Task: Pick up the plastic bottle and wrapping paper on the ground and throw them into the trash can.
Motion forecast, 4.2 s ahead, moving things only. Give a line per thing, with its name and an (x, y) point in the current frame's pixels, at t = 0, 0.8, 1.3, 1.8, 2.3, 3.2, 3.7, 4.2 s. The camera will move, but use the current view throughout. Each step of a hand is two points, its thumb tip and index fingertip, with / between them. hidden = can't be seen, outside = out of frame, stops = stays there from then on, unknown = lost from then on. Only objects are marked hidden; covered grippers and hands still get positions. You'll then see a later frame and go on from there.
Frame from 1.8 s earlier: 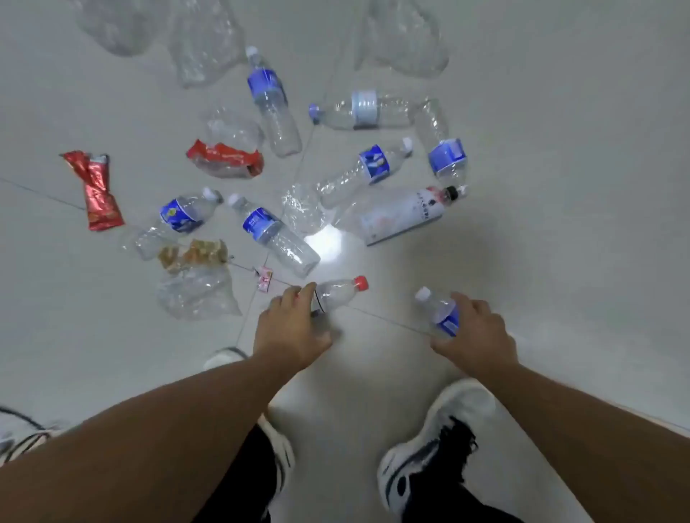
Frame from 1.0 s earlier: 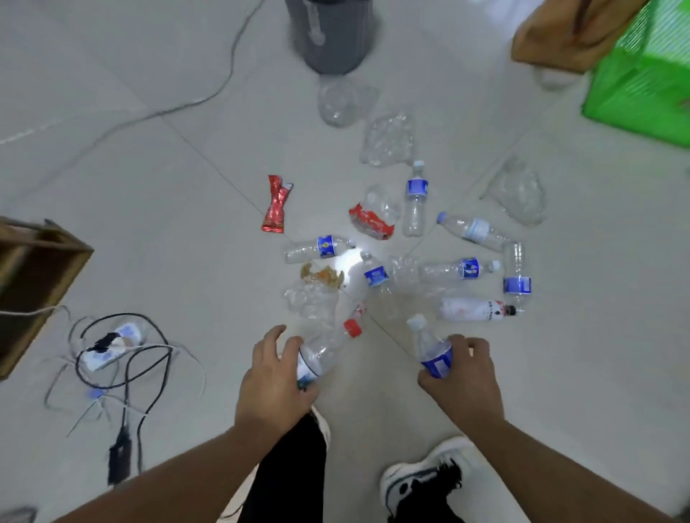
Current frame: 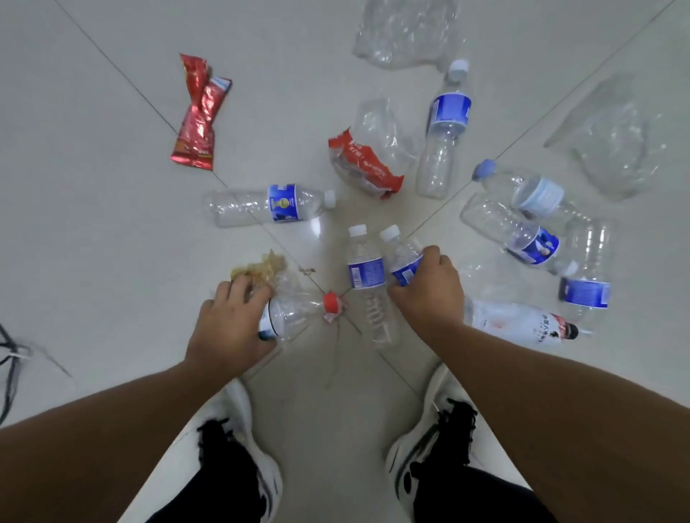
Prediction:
clear bottle with red cap: (289, 316) hidden hidden hidden hidden hidden hidden outside
blue-label water bottle: (408, 267) hidden hidden hidden hidden hidden hidden outside
yellow and clear plastic wrapper: (264, 275) hidden hidden hidden hidden hidden hidden outside
crumpled clear plastic film: (427, 229) hidden hidden hidden hidden hidden hidden outside

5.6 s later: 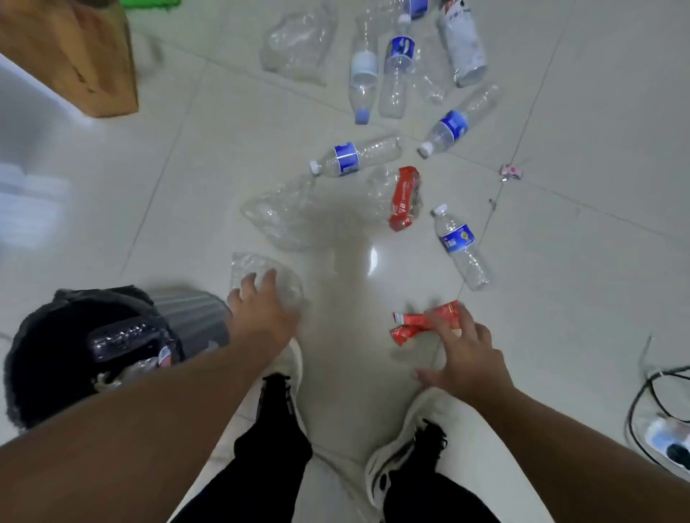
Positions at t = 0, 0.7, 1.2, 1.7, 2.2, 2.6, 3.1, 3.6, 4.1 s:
blue-label water bottle: (461, 247) (461, 247) (461, 247) (453, 234) (517, 115) (403, 139) (106, 347) (91, 392) hidden
red foil wrapper: (427, 322) (439, 324) (465, 245) (439, 243) (484, 118) (332, 51) (36, 296) (53, 368) hidden
clear plastic bag: (267, 280) (274, 287) (293, 201) (311, 226) (314, 164) (175, 187) outside (55, 418) (93, 369)
crinkled clear plastic bag: (289, 213) (289, 213) (289, 213) (309, 217) (318, 174) (192, 226) outside (66, 450) (47, 414)
left hand: (300, 306)/(273, 269) (276, 320)/(279, 274) (293, 225)/(295, 178) (314, 249)/(311, 221) (302, 180)/(291, 139) (159, 203)/(118, 158) outside (31, 424)/(3, 430) outside
right hand: (407, 374)/(428, 306) (451, 351)/(464, 326) (472, 260)/(498, 221) (434, 248)/(462, 240) (472, 127)/(515, 124) (323, 105)/(394, 56) outside/(69, 295) (5, 431)/(84, 352) (39, 345)/(89, 292)

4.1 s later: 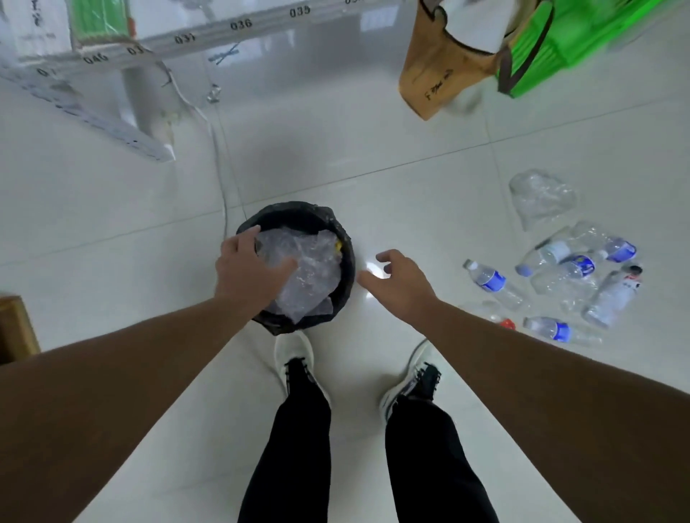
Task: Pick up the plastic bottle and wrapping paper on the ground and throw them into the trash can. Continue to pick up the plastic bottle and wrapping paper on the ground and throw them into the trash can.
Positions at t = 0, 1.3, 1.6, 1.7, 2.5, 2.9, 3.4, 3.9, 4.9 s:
blue-label water bottle: (562, 331) (562, 331) (562, 331) (562, 331) (557, 342) (638, 387) outside outside (599, 309)
red and clear wrapper: (503, 321) (503, 321) (503, 321) (503, 321) (492, 329) (527, 350) (650, 344) (616, 307) (539, 233)
left hand: (298, 259)/(259, 230) (638, 396)/(611, 326) (660, 354)/(638, 295) (649, 349)/(627, 292) (496, 342)/(497, 313) (530, 367)/(536, 332) (653, 354)/(662, 330) (619, 325)/(631, 294) (546, 235)/(550, 220)
right hand: (359, 271)/(378, 255) outside outside (686, 402)/outside (554, 355)/(562, 337) (629, 398)/(651, 392) outside outside (602, 323)/(617, 314)

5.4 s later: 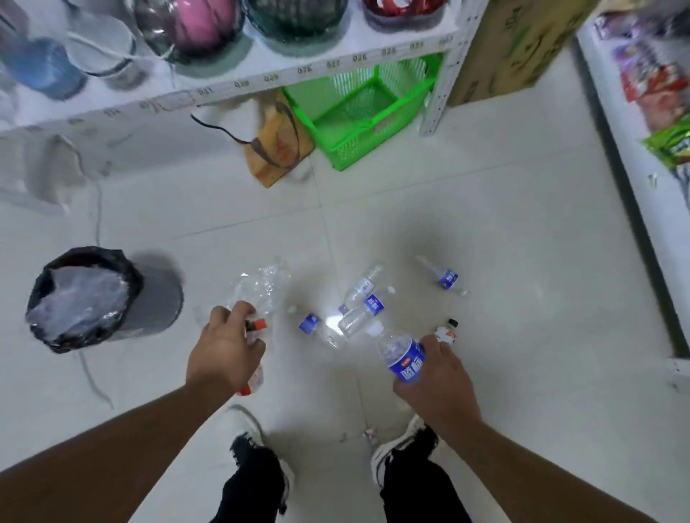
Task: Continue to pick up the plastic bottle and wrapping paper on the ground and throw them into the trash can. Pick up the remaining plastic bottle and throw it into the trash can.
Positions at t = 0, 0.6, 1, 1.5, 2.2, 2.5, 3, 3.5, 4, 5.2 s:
blue-label water bottle: (405, 358) (201, 369) (91, 329) (92, 280) (100, 297) (105, 292) stops
blue-label water bottle: (318, 329) (318, 329) (318, 329) (318, 329) (318, 329) (318, 329) (318, 329) (318, 329) (318, 329) (314, 343)
red and clear wrapper: (254, 343) (22, 446) outside (28, 344) (59, 313) hidden hidden hidden hidden hidden
clear plastic bag: (259, 291) (27, 396) outside (26, 289) (64, 282) stops
clear plastic wrapper: hidden (181, 416) (66, 372) (70, 309) hidden hidden hidden hidden hidden hidden
left hand: (252, 337)/(252, 315) (26, 438)/(12, 413) outside (4, 315)/(10, 311) (50, 289)/(48, 288) (36, 297)/(40, 280) (158, 323)/(182, 287) (264, 369)/(284, 333) (305, 353)/(325, 327) (300, 362)/(312, 335)
right hand: (397, 383)/(417, 359) (140, 395)/(191, 377) (30, 354)/(70, 326) (47, 293)/(77, 272) (75, 286)/(94, 290) (104, 301)/(143, 289) (231, 394)/(280, 380) (313, 475)/(356, 469) (351, 429)/(370, 431) (359, 466)/(383, 467)

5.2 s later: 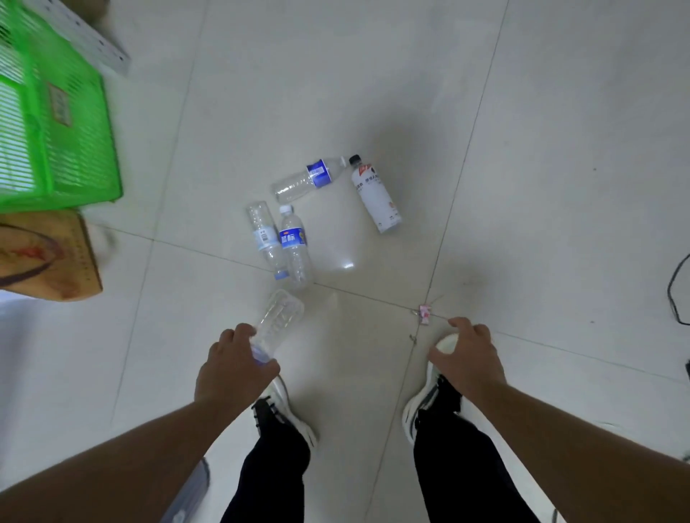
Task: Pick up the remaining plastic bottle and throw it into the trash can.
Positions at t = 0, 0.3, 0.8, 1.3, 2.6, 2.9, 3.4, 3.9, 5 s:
blue-label water bottle: (270, 336) (259, 315) (239, 285) (222, 280) (229, 269) (174, 283) (7, 462) outside outside
white-label bottle with black cap: (375, 195) (375, 195) (375, 195) (375, 195) (376, 194) (363, 188) (245, 216) outside outside
left hand: (276, 366)/(257, 335) (272, 346)/(245, 319) (251, 301)/(230, 286) (240, 296)/(216, 284) (251, 280)/(228, 279) (205, 300)/(183, 301) (85, 447)/(66, 442) outside outside
right hand: (430, 352)/(448, 324) (436, 343)/(451, 312) (415, 320)/(418, 311) (398, 288)/(393, 301) (359, 204)/(378, 206) (338, 194)/(367, 189) (187, 256)/(233, 218) outside outside

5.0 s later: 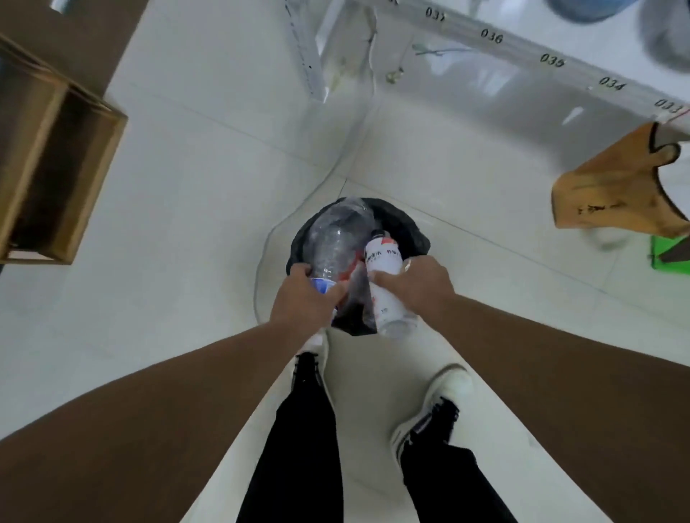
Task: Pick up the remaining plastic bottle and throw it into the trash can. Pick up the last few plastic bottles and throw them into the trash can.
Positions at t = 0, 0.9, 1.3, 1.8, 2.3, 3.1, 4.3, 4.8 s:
blue-label water bottle: (328, 267) (332, 282) stops
bottle with pale blue label and blue cap: (592, 418) (592, 418) (592, 418) (592, 418) (592, 418) (598, 418) (531, 470) (292, 420)
blue-label water bottle: (642, 466) (642, 466) (642, 466) (642, 466) (642, 466) (638, 465) (652, 510) (445, 389)
white-label bottle with black cap: (387, 283) (391, 247) (398, 258) stops
left hand: (347, 281)/(315, 270) (321, 285)/(303, 259) (410, 323)/(405, 280) outside/(576, 485) outside/(668, 516) (601, 430)/(590, 396) (554, 482)/(508, 443) (314, 418)/(280, 409)
right hand: (371, 272)/(396, 281) (386, 274)/(393, 270) (519, 438)/(538, 428) outside outside (636, 485)/(667, 478) outside (430, 428)/(461, 421)

